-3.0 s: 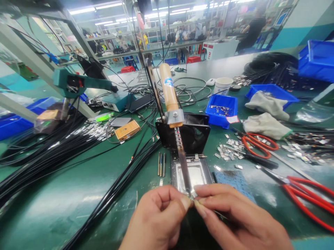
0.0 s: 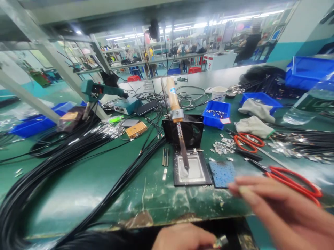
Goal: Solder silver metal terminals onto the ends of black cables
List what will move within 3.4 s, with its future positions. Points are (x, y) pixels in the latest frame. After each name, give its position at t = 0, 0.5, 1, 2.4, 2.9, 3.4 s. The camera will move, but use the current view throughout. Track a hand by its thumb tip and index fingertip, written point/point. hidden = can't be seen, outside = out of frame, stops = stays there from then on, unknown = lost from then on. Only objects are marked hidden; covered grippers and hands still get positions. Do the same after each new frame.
black cable with silver terminal: hidden hidden (126, 172) hidden hidden outside
thin solder wire: hidden (237, 157) (234, 156) (268, 181) hidden hidden

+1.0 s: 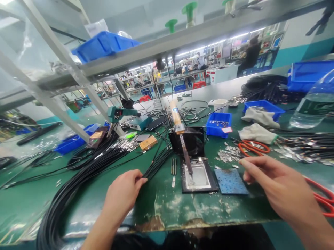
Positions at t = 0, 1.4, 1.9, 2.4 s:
black cable with silver terminal: (144, 178) hidden hidden outside
thin solder wire: (238, 161) (270, 183) hidden hidden
left hand: (145, 177)/(142, 182) (179, 197)/(183, 188) unknown
right hand: (242, 160)/(243, 165) (268, 182)/(266, 178) unknown

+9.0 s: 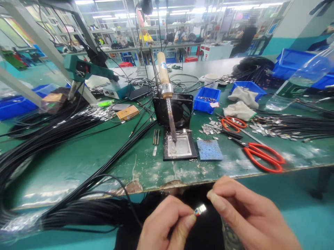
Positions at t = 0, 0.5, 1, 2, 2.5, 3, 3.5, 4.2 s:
black cable with silver terminal: hidden (192, 214) (193, 222) (196, 224) (193, 215) (192, 215) (191, 213) (190, 211)
right hand: (206, 196)/(206, 208) (196, 214)/(190, 210) (197, 213)/(203, 228) (206, 218)/(205, 235) (200, 204)/(203, 219) (191, 207)/(203, 224) (192, 205)/(202, 223) (190, 203)/(201, 222)

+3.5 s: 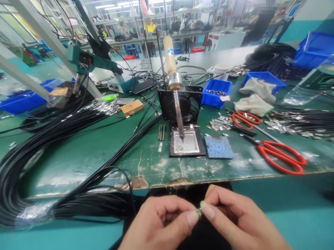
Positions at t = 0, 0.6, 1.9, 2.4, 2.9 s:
black cable with silver terminal: (199, 212) (197, 209) (193, 177) (188, 165) (184, 155)
left hand: (201, 212)/(203, 220) (200, 209)/(203, 221) (195, 177)/(194, 192) (190, 164)/(190, 178) (185, 154)/(186, 165)

